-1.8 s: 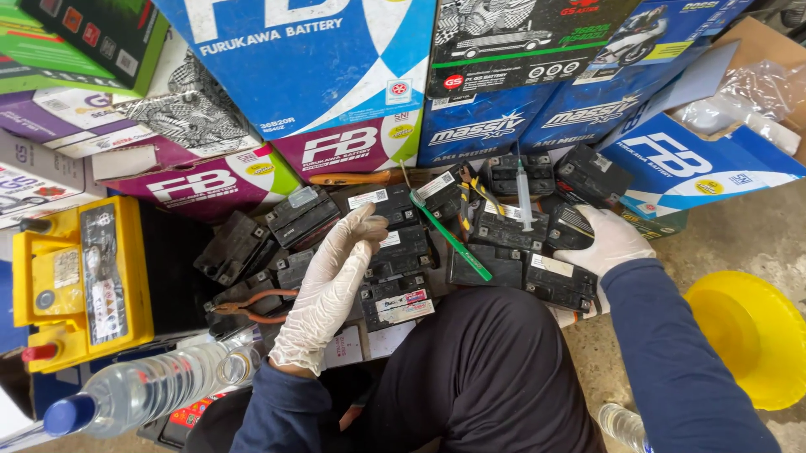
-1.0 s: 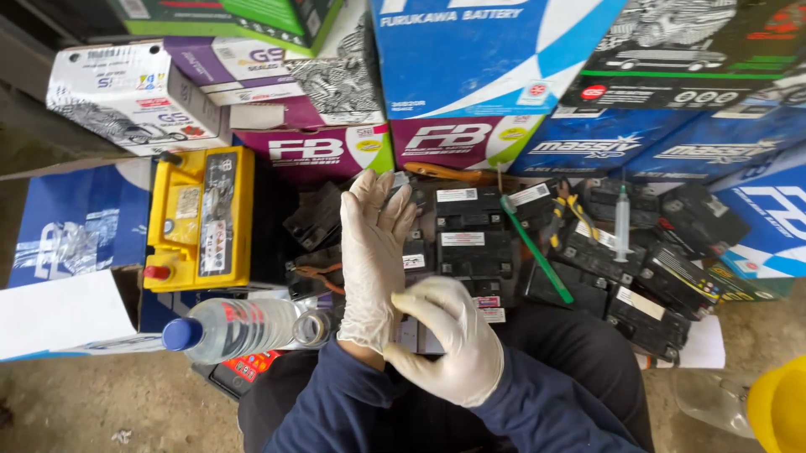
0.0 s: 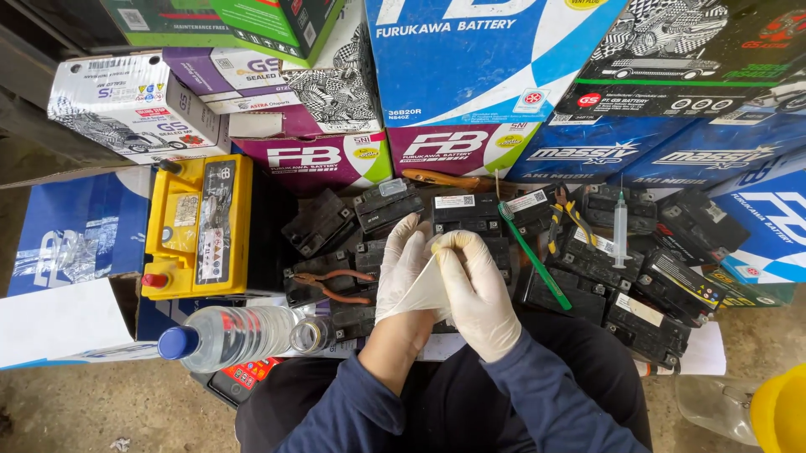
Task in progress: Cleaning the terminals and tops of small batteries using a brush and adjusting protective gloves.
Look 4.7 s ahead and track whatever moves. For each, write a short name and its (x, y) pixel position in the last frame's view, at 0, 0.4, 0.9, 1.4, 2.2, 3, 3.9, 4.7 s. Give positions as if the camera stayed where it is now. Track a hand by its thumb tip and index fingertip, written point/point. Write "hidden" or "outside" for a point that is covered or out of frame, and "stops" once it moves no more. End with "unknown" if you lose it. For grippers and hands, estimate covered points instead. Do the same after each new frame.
white latex glove: (405, 271) (426, 258) (409, 251) (435, 254) (416, 248) (416, 250) (440, 247) (418, 251)
left hand: (418, 236)/(413, 219) (463, 240)/(456, 218) (421, 233)/(424, 219) (450, 242)/(441, 220) (412, 231)/(418, 220) (398, 228)/(418, 219) (451, 258)/(440, 223) (439, 248)/(421, 221)
right hand: (443, 248)/(436, 248) (460, 226)/(455, 223) (430, 268)/(431, 248) (459, 232)/(453, 214) (428, 263)/(421, 252) (419, 268)/(419, 253) (466, 238)/(462, 229) (440, 247)/(433, 236)

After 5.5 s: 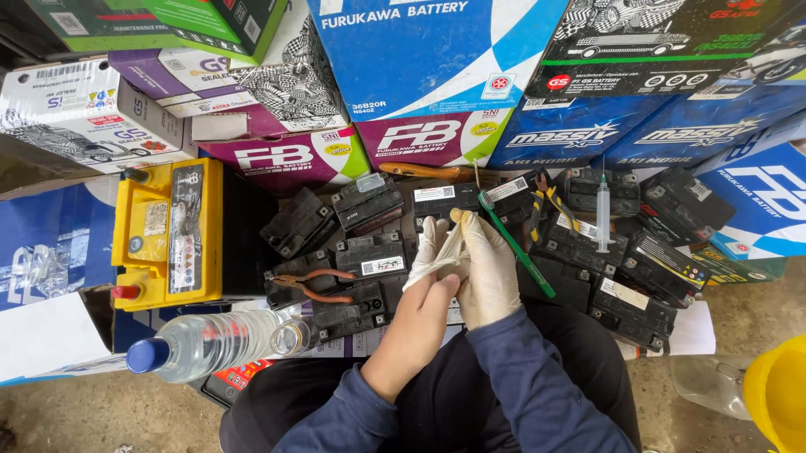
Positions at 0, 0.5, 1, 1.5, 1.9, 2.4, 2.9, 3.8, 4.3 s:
white latex glove: (436, 254) (378, 242) (384, 241) (387, 245) (389, 251) (345, 241) (389, 249) (428, 266) (415, 256)
left hand: (454, 277)/(440, 224) (311, 241)/(368, 192) (314, 239)/(381, 188) (311, 245)/(381, 188) (310, 260)/(387, 196) (235, 250)/(319, 177) (308, 256)/(387, 193) (375, 270)/(444, 223) (375, 264)/(427, 218)
right hand: (470, 219)/(458, 214) (452, 237)/(450, 210) (445, 240)/(436, 230) (425, 247)/(416, 237) (421, 260)/(415, 265) (471, 225)/(461, 221) (429, 239)/(424, 230) (516, 171)/(510, 172) (436, 238)/(441, 203)

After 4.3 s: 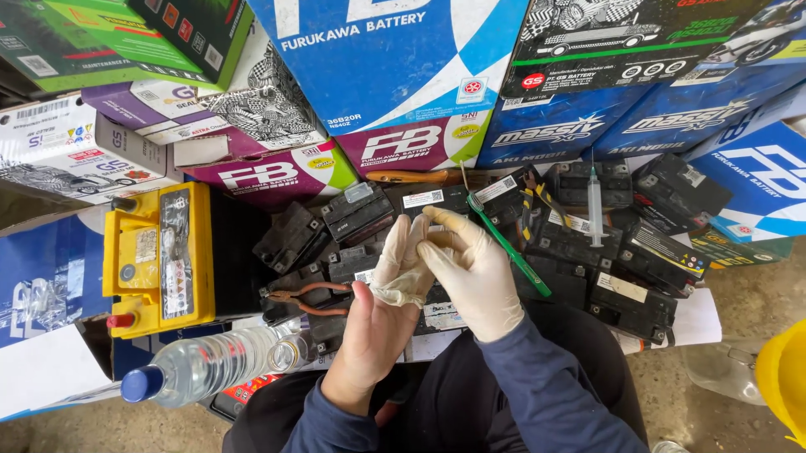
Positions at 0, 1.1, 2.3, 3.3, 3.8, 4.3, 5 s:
white latex glove: (403, 267) (396, 248) (414, 274) (419, 283) (376, 254) (385, 258) (382, 249)
left hand: (357, 281)/(410, 230) (383, 274)/(413, 222) (355, 270)/(418, 229) (435, 332)/(445, 247) (313, 264)/(380, 217) (297, 276)/(384, 208) (314, 271)/(385, 207)
right hand: (422, 248)/(426, 211) (403, 270)/(398, 255) (417, 239)/(417, 230) (464, 193)/(449, 193) (420, 257)/(408, 252) (472, 217)/(456, 215) (424, 242)/(411, 249)

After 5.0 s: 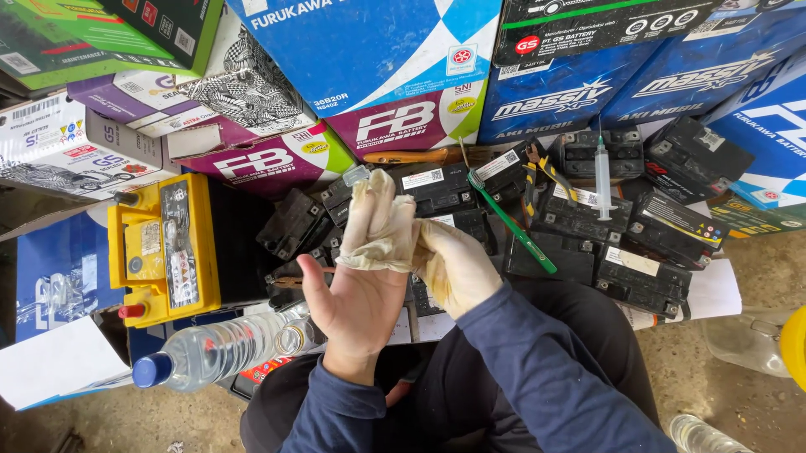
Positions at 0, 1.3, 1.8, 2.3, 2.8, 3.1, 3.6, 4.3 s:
white latex glove: (378, 232) (422, 254) (418, 248) (454, 256) (412, 254) (390, 249) (526, 202) (449, 250)
left hand: (301, 256)/(373, 188) (361, 260)/(434, 230) (366, 251)/(431, 218) (470, 302)/(457, 235) (370, 271)/(407, 222) (339, 262)/(386, 217) (425, 313)/(444, 256) (434, 267)/(443, 262)
right hand: (420, 222)/(407, 231) (490, 159)/(472, 180) (441, 190)/(427, 190) (499, 159)/(479, 169) (476, 201)/(449, 188) (430, 235)/(414, 264) (562, 143)/(558, 155) (459, 175)/(477, 222)

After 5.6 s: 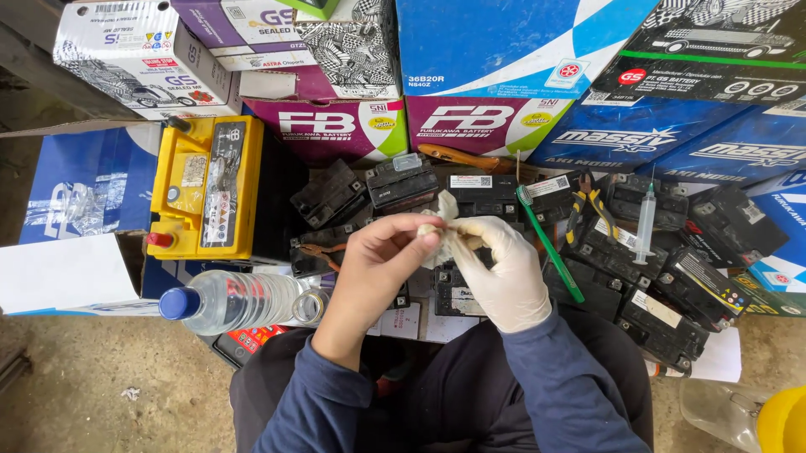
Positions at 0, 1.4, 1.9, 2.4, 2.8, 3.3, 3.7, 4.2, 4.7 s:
white latex glove: (440, 234) (396, 214) stops
left hand: (440, 236)/(441, 220) (499, 294)/(499, 275) (548, 334)/(550, 311) (515, 285)/(520, 286) (435, 221)/(445, 223) (508, 285)/(495, 267) (514, 273)/(510, 264) (481, 248)/(487, 243) (508, 279)/(504, 251)
right hand: (451, 240)/(452, 226) (530, 189)/(525, 165) (638, 192)/(597, 168) (596, 189)/(563, 166) (456, 227)/(454, 189) (488, 205)/(496, 171) (501, 192)/(517, 164) (481, 211)/(491, 174) (489, 218)/(500, 178)

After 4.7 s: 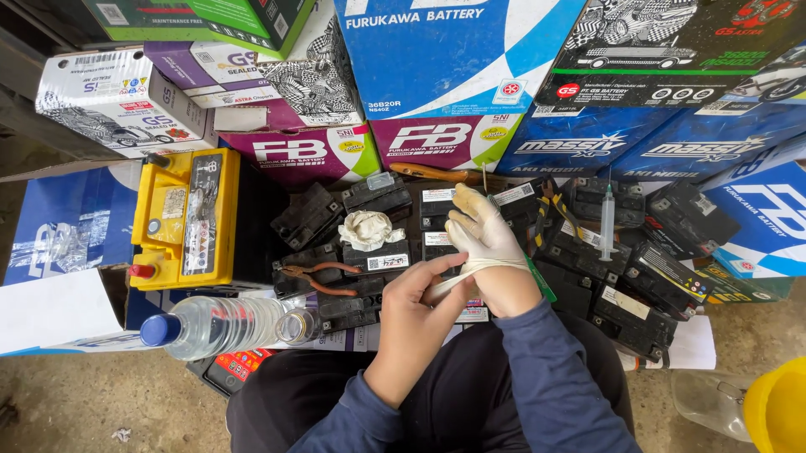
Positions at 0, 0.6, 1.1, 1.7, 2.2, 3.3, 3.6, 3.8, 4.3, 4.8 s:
left hand: (470, 282)/(464, 256) (428, 266)/(436, 248) (429, 270)/(434, 251) (442, 281)/(448, 269) (433, 263)/(439, 252) (452, 294)/(442, 243) (437, 279)/(439, 253) (434, 280)/(435, 263) (419, 275)/(422, 248) (410, 264)/(401, 256)
right hand: (452, 226)/(461, 189) (433, 237)/(432, 209) (444, 265)/(430, 215) (458, 269)/(451, 199) (464, 254)/(469, 191) (457, 252)/(464, 202) (441, 265)/(448, 209) (432, 274)/(436, 216) (435, 261)/(427, 223) (433, 272)/(432, 236)

